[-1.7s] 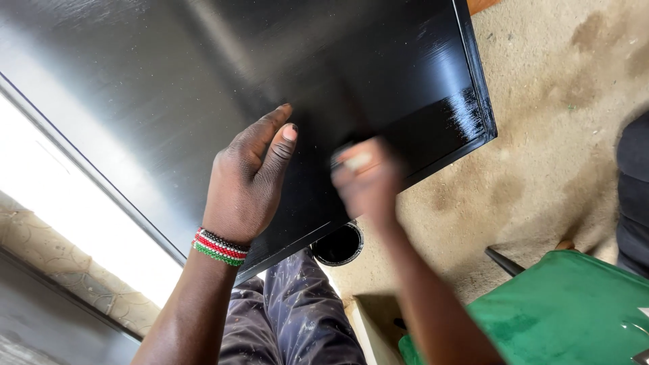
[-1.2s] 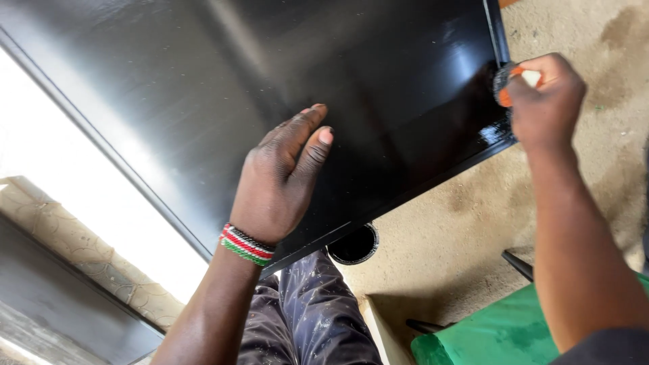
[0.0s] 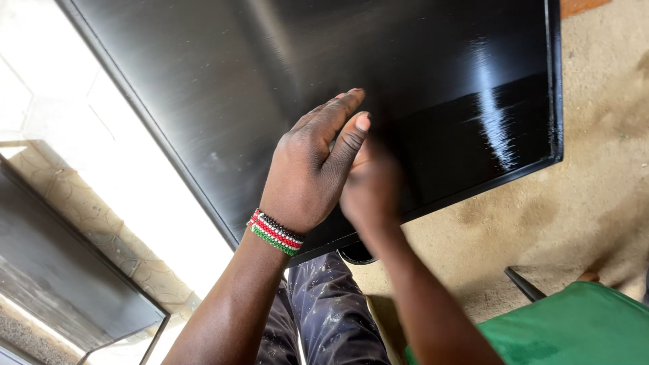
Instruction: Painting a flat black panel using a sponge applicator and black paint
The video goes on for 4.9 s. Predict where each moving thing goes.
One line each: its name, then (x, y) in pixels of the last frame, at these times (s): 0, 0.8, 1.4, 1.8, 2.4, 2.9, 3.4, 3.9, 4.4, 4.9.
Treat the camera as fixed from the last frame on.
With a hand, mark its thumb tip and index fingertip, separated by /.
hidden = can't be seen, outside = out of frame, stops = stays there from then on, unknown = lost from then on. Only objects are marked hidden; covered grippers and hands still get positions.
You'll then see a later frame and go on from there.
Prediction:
orange cloth-wrapped sponge applicator with black tip: hidden (329, 209) (374, 202) (412, 246) (359, 289) (357, 247) (355, 242) (354, 237) (351, 243) (350, 244)
left hand: (367, 120)/(358, 92) (287, 174)/(288, 139) (353, 172)/(348, 142) (396, 227)/(390, 208) (357, 295)/(361, 285) (340, 246)/(342, 232) (339, 240)/(341, 226) (336, 239)/(337, 225) (330, 243)/(335, 227) (329, 244)/(334, 229)
right hand: (336, 159)/(340, 158) (321, 201)/(328, 196) (371, 196)/(379, 191) (418, 241)/(420, 239) (367, 291)/(365, 287) (358, 246)/(360, 242) (355, 218)/(357, 219) (363, 239)/(363, 239) (357, 236)/(359, 238) (356, 234)/(359, 241)

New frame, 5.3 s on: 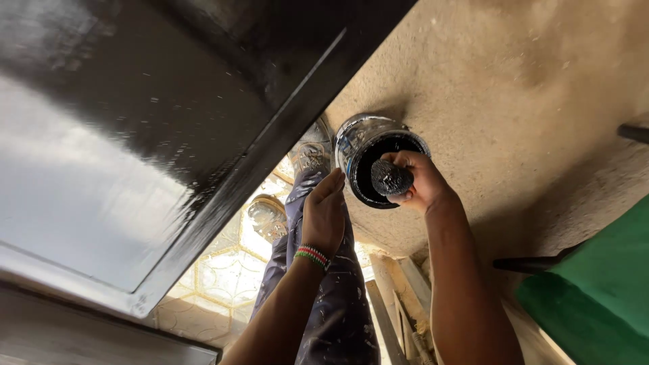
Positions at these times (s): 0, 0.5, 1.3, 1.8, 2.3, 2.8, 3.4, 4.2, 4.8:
orange cloth-wrapped sponge applicator with black tip: (391, 177) (514, 162) hidden hidden hidden outside outside hidden hidden
left hand: (337, 192)/(339, 169) (261, 263)/(295, 209) unknown
right hand: (392, 164)/(389, 167) (559, 142)/(501, 113) unknown

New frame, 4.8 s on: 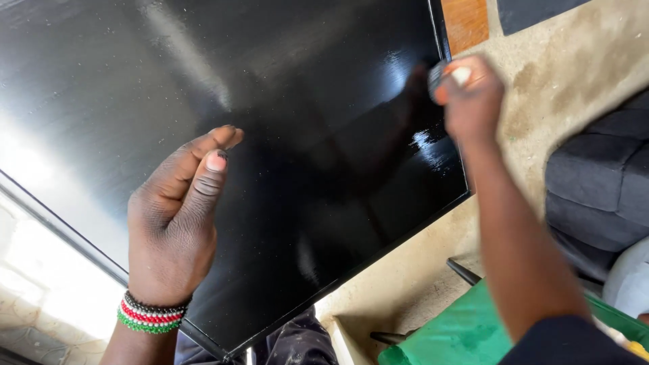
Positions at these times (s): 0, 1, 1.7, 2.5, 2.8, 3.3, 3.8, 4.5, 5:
orange cloth-wrapped sponge applicator with black tip: (446, 81) (264, 158) (377, 325) (321, 257) (322, 253) (322, 269) (317, 279) (320, 274) (361, 314)
left hand: (223, 161)/(230, 135) (133, 126)/(153, 99) (366, 350)/(364, 324) (304, 295)/(304, 278) (310, 285)/(308, 266) (302, 277)/(302, 271) (299, 279)/(301, 276) (298, 282)/(300, 266) (312, 331)/(322, 319)
right hand: (442, 74)/(444, 64) (258, 178)/(262, 165) (380, 323)/(377, 318) (323, 255)/(322, 250) (330, 242)/(328, 236) (328, 266)/(328, 268) (318, 271)/(324, 274) (322, 264)/(326, 270) (370, 299)/(357, 301)

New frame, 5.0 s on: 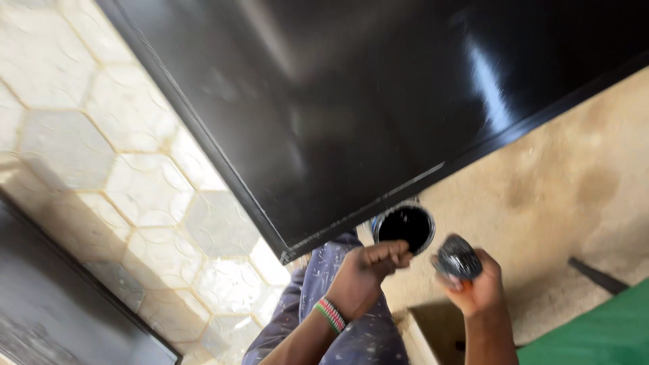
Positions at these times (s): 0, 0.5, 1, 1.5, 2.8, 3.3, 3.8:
orange cloth-wrapped sponge applicator with black tip: (457, 263) (445, 171) outside outside outside outside outside
left hand: (391, 259)/(405, 246) (227, 111)/(266, 123) outside outside outside outside outside
right hand: (472, 243)/(451, 245) (475, 159)/(437, 143) outside outside outside outside outside

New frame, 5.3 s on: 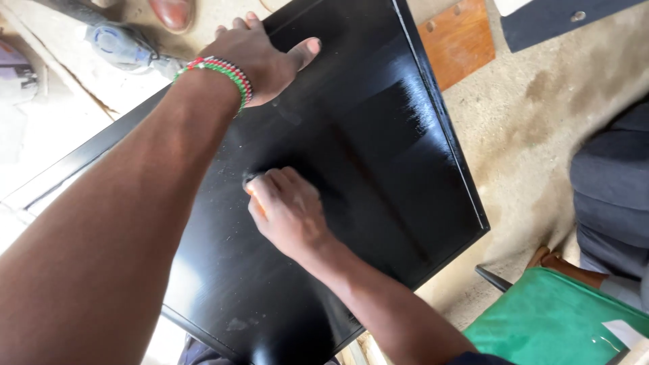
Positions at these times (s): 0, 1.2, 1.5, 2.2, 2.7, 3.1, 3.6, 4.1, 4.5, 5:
orange cloth-wrapped sponge applicator with black tip: (253, 189) (266, 139) (394, 54) (217, 140) (388, 326) (384, 335) (348, 281) (347, 285) (346, 287) (343, 296)
left hand: (316, 45)/(246, 10) (313, 13)/(257, 18) (316, 12)/(251, 18) (298, 14)/(284, 2) (371, 317)/(374, 297) (393, 339)/(384, 330) (352, 317)/(342, 300) (341, 312)/(334, 295) (332, 307)/(329, 291) (327, 308)/(327, 289)
right hand: (271, 181)/(277, 172) (269, 142)/(276, 136) (382, 51)/(382, 44) (222, 145)/(228, 134) (392, 322)/(392, 315) (389, 335)/(386, 330) (348, 281)/(348, 279) (344, 271)/(348, 265) (354, 284)/(351, 284) (349, 291)/(352, 294)

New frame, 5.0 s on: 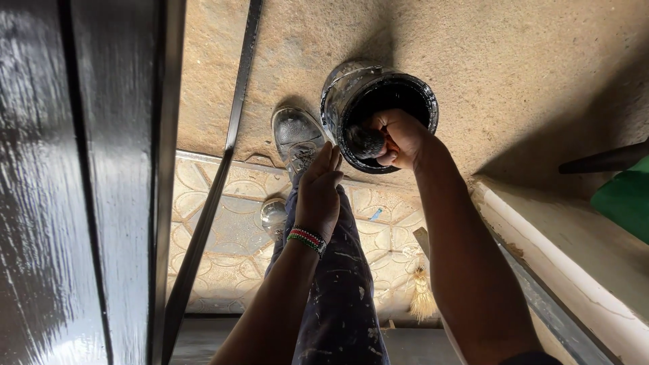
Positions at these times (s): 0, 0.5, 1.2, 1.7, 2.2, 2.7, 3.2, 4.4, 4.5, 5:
orange cloth-wrapped sponge applicator with black tip: (365, 141) (363, 146) (363, 147) (400, 146) (576, 29) hidden hidden hidden hidden hidden
left hand: (338, 175)/(331, 143) (333, 171)/(328, 141) (330, 169)/(325, 145) (337, 181)/(334, 157) (426, 145)/(450, 61) unknown
right hand: (374, 127)/(380, 130) (370, 130)/(376, 134) (359, 138)/(360, 137) (401, 131)/(399, 133) outside unknown

